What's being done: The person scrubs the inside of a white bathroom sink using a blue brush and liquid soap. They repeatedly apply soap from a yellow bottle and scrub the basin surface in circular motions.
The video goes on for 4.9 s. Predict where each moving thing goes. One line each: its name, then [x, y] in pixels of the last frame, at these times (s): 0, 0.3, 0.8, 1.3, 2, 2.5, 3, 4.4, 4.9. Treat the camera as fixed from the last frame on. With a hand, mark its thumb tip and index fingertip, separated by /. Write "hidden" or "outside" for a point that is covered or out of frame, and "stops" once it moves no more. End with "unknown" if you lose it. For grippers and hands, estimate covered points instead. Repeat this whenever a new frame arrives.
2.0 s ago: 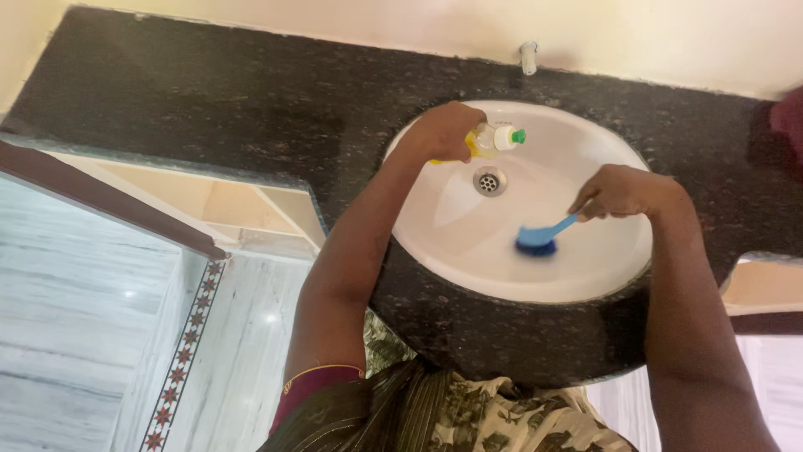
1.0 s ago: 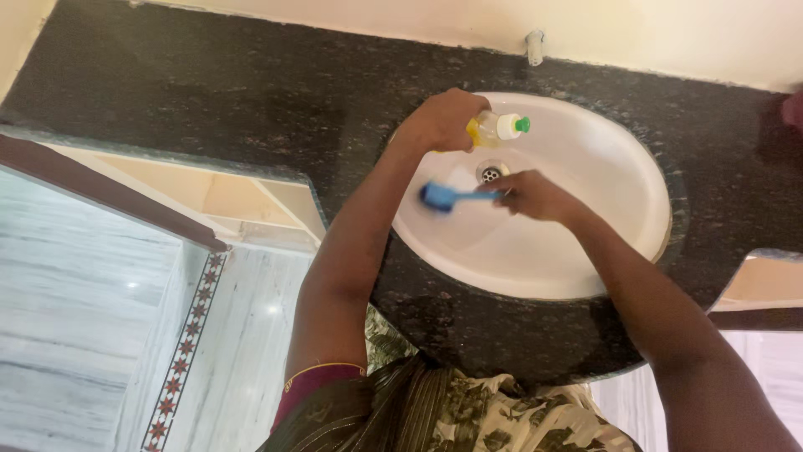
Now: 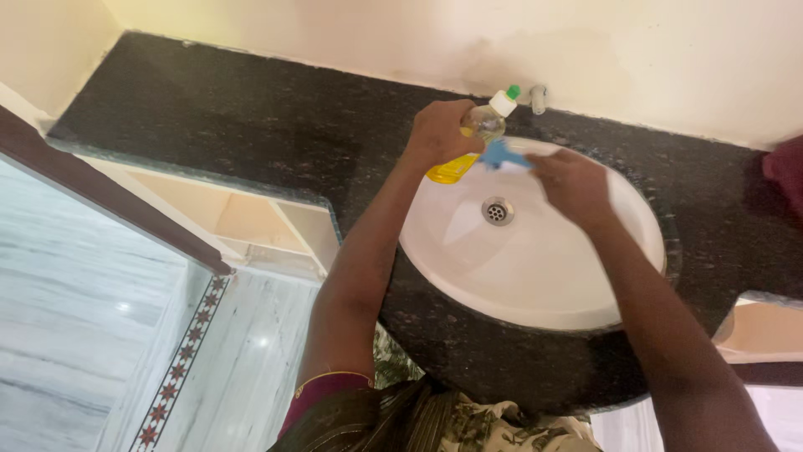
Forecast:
yellow liquid soap bottle with green cap: [472, 136] [480, 134] [473, 127] [478, 134] [475, 121] [440, 86] [450, 94] [463, 202] [464, 202]
blue scrub brush: [514, 158] [592, 154] [513, 137] [566, 144] [622, 157] [537, 143] [571, 169] [480, 241] [491, 253]
left hand: [482, 148]/[473, 121] [483, 149]/[479, 117] [479, 141]/[474, 110] [484, 150]/[479, 120] [484, 136]/[472, 106] [444, 97]/[435, 62] [451, 105]/[450, 70] [449, 206]/[469, 193] [449, 207]/[469, 192]
right hand: [533, 171]/[528, 157] [612, 163]/[621, 155] [534, 145]/[525, 131] [596, 158]/[586, 145] [641, 168]/[662, 165] [560, 152]/[554, 139] [593, 181]/[590, 173] [517, 237]/[505, 230] [533, 243]/[519, 239]

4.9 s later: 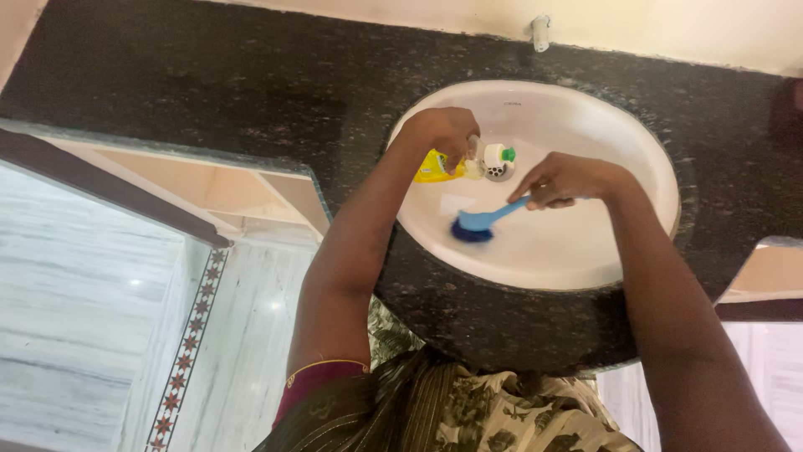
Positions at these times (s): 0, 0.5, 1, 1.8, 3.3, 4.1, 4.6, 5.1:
yellow liquid soap bottle with green cap: [460, 164] [492, 116] [491, 113] stops
blue scrub brush: [491, 217] [462, 197] [459, 192] [497, 169] [493, 168] [490, 163] [507, 216] [470, 201]
left hand: [445, 171]/[466, 153] [484, 139]/[500, 104] [482, 137]/[497, 100] [480, 137]/[495, 101] [475, 137]/[492, 104] stops
right hand: [535, 206]/[520, 202] [516, 190]/[494, 181] [505, 191]/[491, 183] [516, 180]/[508, 164] [520, 179]/[511, 166] [515, 175]/[501, 158] [539, 205]/[531, 200] [507, 192]/[501, 188]

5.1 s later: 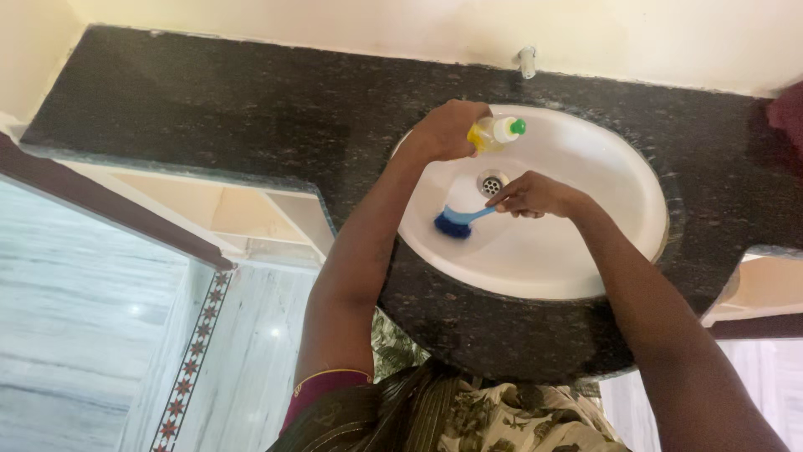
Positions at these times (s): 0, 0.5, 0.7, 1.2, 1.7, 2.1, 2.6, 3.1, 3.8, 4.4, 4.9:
yellow liquid soap bottle with green cap: [483, 134] [485, 130] [487, 129] [487, 133] [486, 136] [486, 138] [478, 154] [484, 155] [479, 157] [477, 95] [429, 60]
blue scrub brush: [470, 217] [462, 226] [514, 172] [528, 170] [514, 175] [521, 166] [596, 197] [603, 185] [668, 234] [511, 270] [454, 126]
left hand: [473, 156]/[486, 123] [478, 151]/[492, 112] [480, 151]/[491, 114] [480, 154]/[493, 119] [476, 156]/[491, 125] [475, 158]/[490, 126] [469, 165]/[486, 138] [472, 166]/[488, 140] [469, 166]/[486, 143] [488, 108]/[486, 68] [440, 74]/[428, 34]
right hand: [506, 208]/[501, 204] [498, 213]/[487, 213] [536, 175]/[533, 168] [552, 174]/[542, 165] [539, 183]/[522, 172] [541, 174]/[529, 164] [607, 197]/[602, 194] [627, 201]/[608, 194] [697, 249]/[694, 229] [549, 264]/[532, 256] [474, 134]/[469, 117]

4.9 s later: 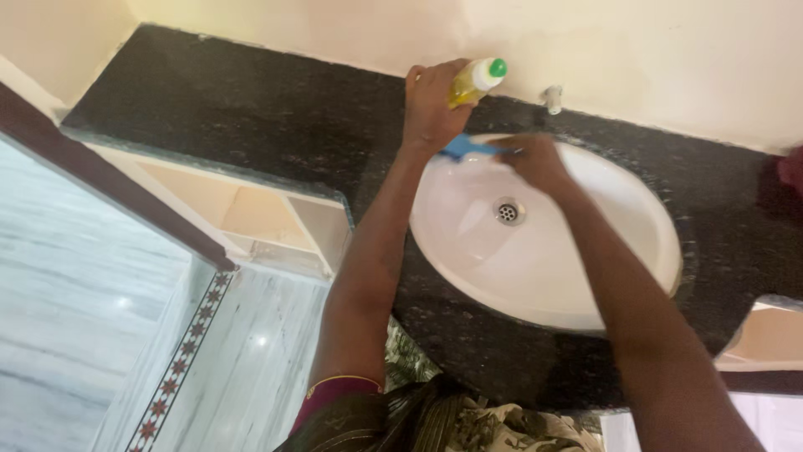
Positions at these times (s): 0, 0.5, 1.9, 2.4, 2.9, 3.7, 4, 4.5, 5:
yellow liquid soap bottle with green cap: [465, 87] [469, 96] [506, 128] [511, 128] stops
blue scrub brush: [478, 149] [595, 150] [643, 255] [609, 232] [523, 181] [601, 226] [548, 277] [535, 271] [536, 202]
left hand: [473, 100]/[468, 63] [477, 111]/[472, 72] [495, 132]/[517, 113] [495, 131]/[519, 110] [498, 131]/[520, 109] [502, 138]/[525, 112] [504, 141]/[524, 111] [502, 145]/[519, 116] [500, 147]/[519, 115]
right hand: [496, 159]/[493, 142] [620, 166]/[617, 153] [658, 254]/[645, 249] [627, 227]/[626, 226] [541, 189]/[537, 186] [635, 224]/[622, 209] [592, 267]/[577, 260] [582, 262]/[565, 253] [542, 226]/[530, 212]

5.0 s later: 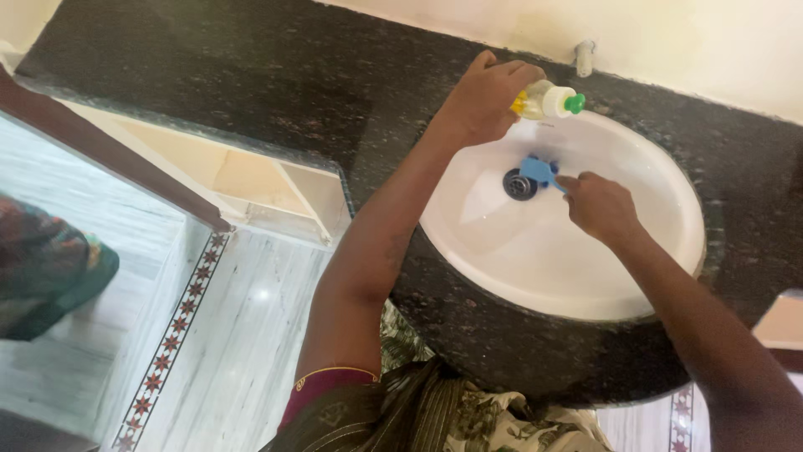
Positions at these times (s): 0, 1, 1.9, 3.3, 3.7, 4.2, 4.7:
yellow liquid soap bottle with green cap: [528, 99] [523, 117] [524, 119] [514, 139] stops
blue scrub brush: [551, 177] [485, 220] [508, 189] [495, 199] [495, 199] [471, 213] [549, 216]
left hand: [516, 115]/[541, 77] [515, 138]/[537, 102] [514, 138]/[537, 103] [507, 153]/[528, 125] stops
right hand: [555, 203]/[543, 188] [529, 225]/[517, 216] [544, 206]/[528, 185] [540, 211]/[522, 201] [545, 206]/[525, 192] [526, 213]/[506, 203] [597, 212]/[578, 205]

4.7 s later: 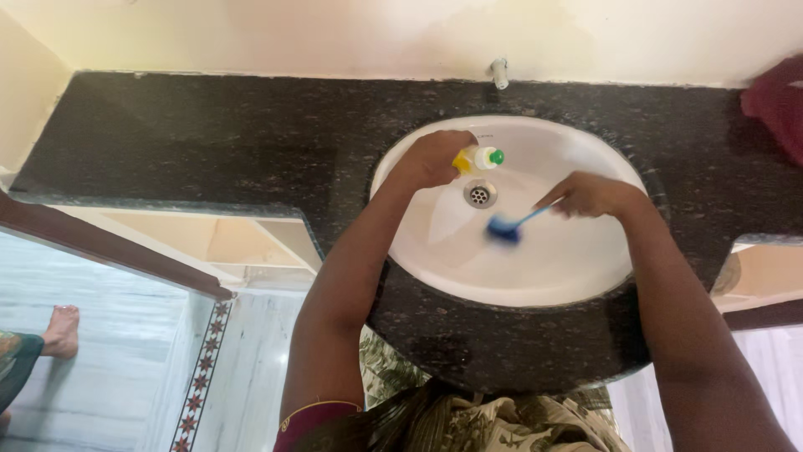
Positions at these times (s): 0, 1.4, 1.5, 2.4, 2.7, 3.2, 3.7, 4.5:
blue scrub brush: [518, 222] [491, 202] [451, 230] [453, 239] [506, 193] [534, 169] [539, 176] [496, 186]
right hand: [560, 211]/[543, 207] [508, 217]/[496, 200] [498, 241]/[479, 229] [501, 233]/[487, 226] [524, 206]/[514, 190] [561, 183]/[553, 167] [556, 191]/[551, 177] [519, 195]/[513, 182]

